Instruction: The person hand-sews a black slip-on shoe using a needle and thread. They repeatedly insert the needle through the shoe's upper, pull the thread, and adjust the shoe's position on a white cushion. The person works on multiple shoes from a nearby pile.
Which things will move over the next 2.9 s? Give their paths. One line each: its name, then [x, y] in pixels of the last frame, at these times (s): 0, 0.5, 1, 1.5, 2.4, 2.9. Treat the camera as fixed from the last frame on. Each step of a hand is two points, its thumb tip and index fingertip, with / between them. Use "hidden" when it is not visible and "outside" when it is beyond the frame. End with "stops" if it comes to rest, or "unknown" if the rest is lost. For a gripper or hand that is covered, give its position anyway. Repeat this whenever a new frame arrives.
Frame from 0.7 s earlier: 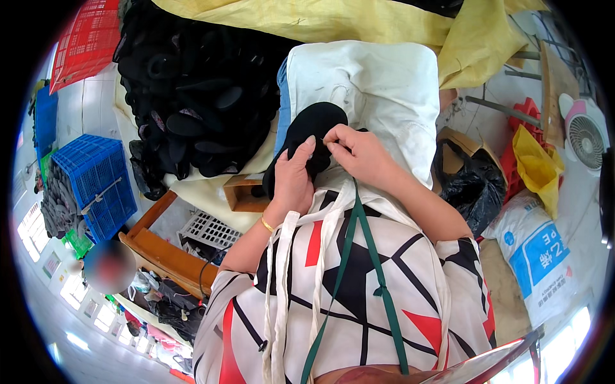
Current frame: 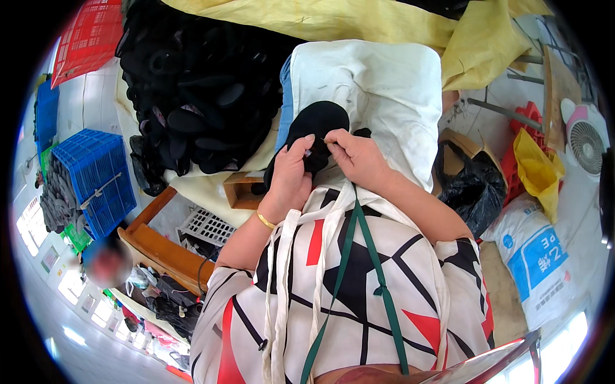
black slip-on shoe: [307, 137] [306, 141] [319, 132] [340, 100] [363, 140] [359, 134]
sewing needle with dark thread: [325, 141] [326, 138] [336, 122] [384, 119] [453, 120] [361, 156]
left hand: [313, 135]/[309, 138] [323, 143]/[325, 140] [337, 137]/[342, 129] [357, 146]/[344, 132] [357, 161]/[350, 148] [344, 148]/[349, 150]
right hand: [331, 146]/[331, 141] [332, 139]/[334, 132] [351, 141]/[358, 132] [378, 138]/[379, 140] [459, 124]/[455, 127] [371, 165]/[366, 160]

